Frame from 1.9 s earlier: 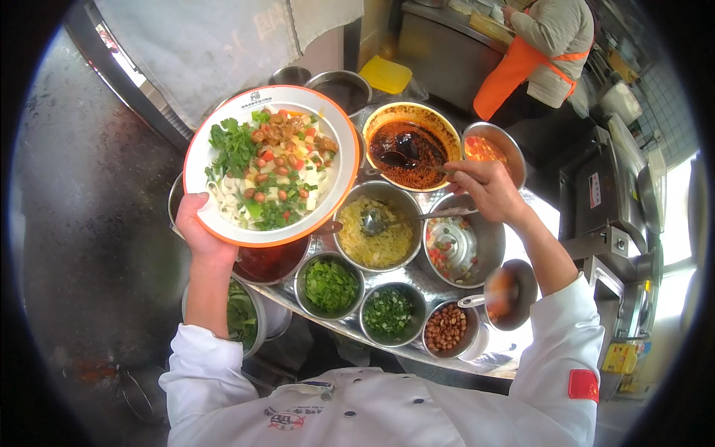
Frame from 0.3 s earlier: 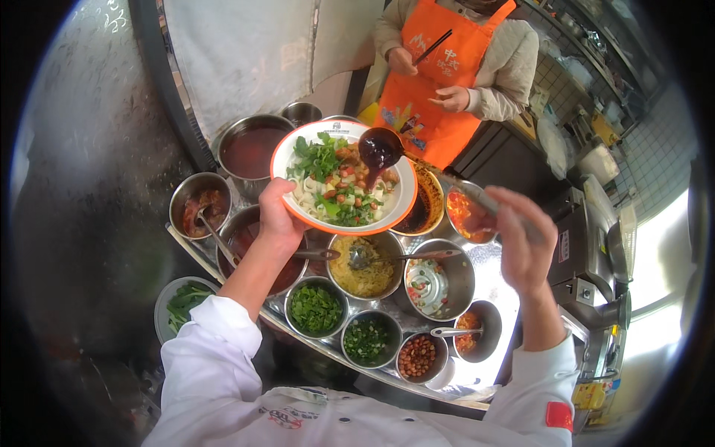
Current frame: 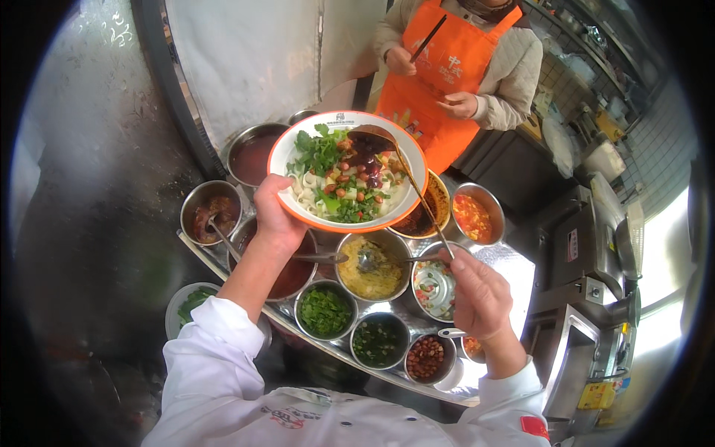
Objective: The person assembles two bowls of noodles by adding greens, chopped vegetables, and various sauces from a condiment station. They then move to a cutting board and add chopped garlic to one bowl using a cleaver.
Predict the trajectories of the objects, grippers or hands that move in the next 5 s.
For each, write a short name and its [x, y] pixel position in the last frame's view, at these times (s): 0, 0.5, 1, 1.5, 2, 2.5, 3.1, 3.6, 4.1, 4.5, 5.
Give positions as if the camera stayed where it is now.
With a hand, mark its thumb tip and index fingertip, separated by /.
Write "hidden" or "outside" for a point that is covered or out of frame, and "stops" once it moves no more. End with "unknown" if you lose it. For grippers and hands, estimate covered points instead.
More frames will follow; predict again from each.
orange-rimmed bowl of noodles with toppings: [347, 171] [335, 167] [307, 172] [229, 189] [222, 195] [236, 191] [263, 168] [255, 135] [272, 93] hidden hidden
chili oil ladle: [408, 179] [389, 187] [445, 176] [416, 218] [416, 218] [416, 218] [416, 218] [416, 218] [416, 218] hidden hidden
dark sauce ladle: hidden hidden hidden [366, 217] [356, 194] [367, 174] [333, 156] [368, 200] hidden hidden hidden
left hand: [288, 177]/[309, 161] [266, 177]/[296, 152] [251, 184]/[272, 168] [176, 208]/[192, 185] [172, 213]/[187, 190] [189, 206]/[202, 187] [216, 184]/[233, 167] [205, 148]/[227, 134] [238, 93]/[247, 97] [398, 104]/[391, 106] [608, 307]/[602, 305]
right hand: [459, 277]/[456, 259] [421, 282]/[421, 269] [506, 216]/[490, 207] [416, 220]/[425, 207] [389, 184]/[381, 187] [425, 160]/[412, 165] [410, 166]/[392, 157] [411, 199]/[403, 200] [457, 293]/[448, 292] outside outside

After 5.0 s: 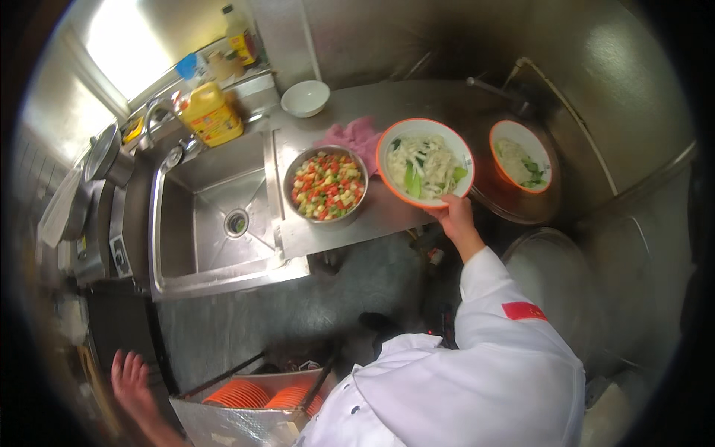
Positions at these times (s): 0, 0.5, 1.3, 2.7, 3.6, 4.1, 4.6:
orange-rimmed bowl of plain noodles and bok choy: [425, 163] [441, 226] [260, 139] [97, 339] outside hidden [109, 432]
black patterned cleaver: hidden hidden hidden [111, 412] [111, 412] [108, 411] [121, 424]
left hand: [116, 373]/[119, 356] [347, 242]/[365, 218] [247, 151]/[224, 150] [111, 373]/[107, 354] outside outside [120, 441]/[119, 437]
right hand: [445, 193]/[439, 182] [485, 263]/[466, 249] [602, 186]/[606, 190] [117, 143]/[121, 136] [102, 386]/[100, 384] [108, 392]/[108, 392] [127, 413]/[126, 412]

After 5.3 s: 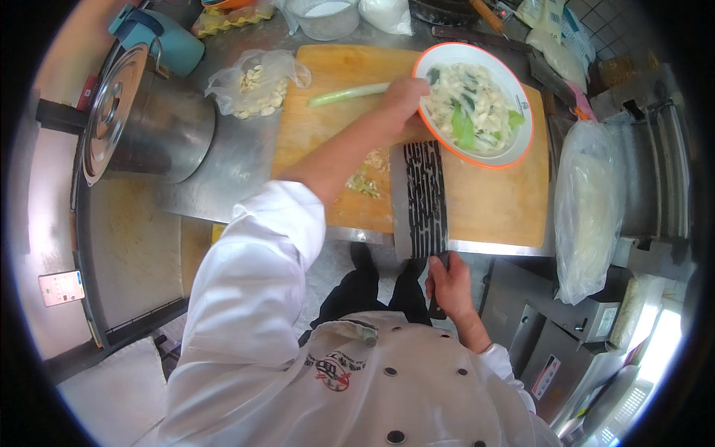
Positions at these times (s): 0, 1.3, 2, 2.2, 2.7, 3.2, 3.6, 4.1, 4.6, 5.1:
black patterned cleaver: [421, 208] [419, 207] [613, 151] [626, 141] [446, 180] [410, 165] [470, 146] [638, 130] [634, 129] [591, 118]
chopped garlic: [369, 174] [348, 166] [485, 101] [474, 114] [356, 155] [358, 147] [384, 118] [477, 101] [477, 101] hidden
left hand: [426, 86]/[437, 91] [348, 194]/[335, 176] [470, 85]/[470, 79] [410, 78]/[411, 71] [356, 160]/[355, 137] [356, 152]/[356, 141] [391, 124]/[391, 110] [465, 81]/[465, 72] [428, 80]/[429, 74] unknown
right hand: [431, 258]/[437, 268] [442, 265]/[455, 263] [560, 235]/[568, 244] [568, 234]/[574, 238] [457, 253]/[469, 256] [424, 248]/[437, 252] [451, 258]/[465, 260] [554, 229]/[560, 240] [550, 223]/[553, 230] [543, 217]/[544, 226]

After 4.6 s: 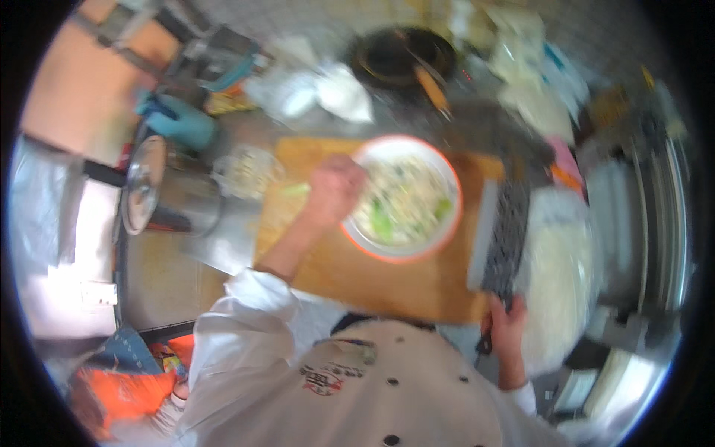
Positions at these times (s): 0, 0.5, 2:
black patterned cleaver: [500, 244] [370, 262] [370, 262]
metal tin of chili powder: hidden [121, 21] [306, 193]
left hand: [359, 182]/[360, 175] [103, 29]/[106, 37] [277, 204]/[270, 220]
right hand: [490, 302]/[495, 309] [502, 291]/[506, 298] [341, 204]/[332, 191]

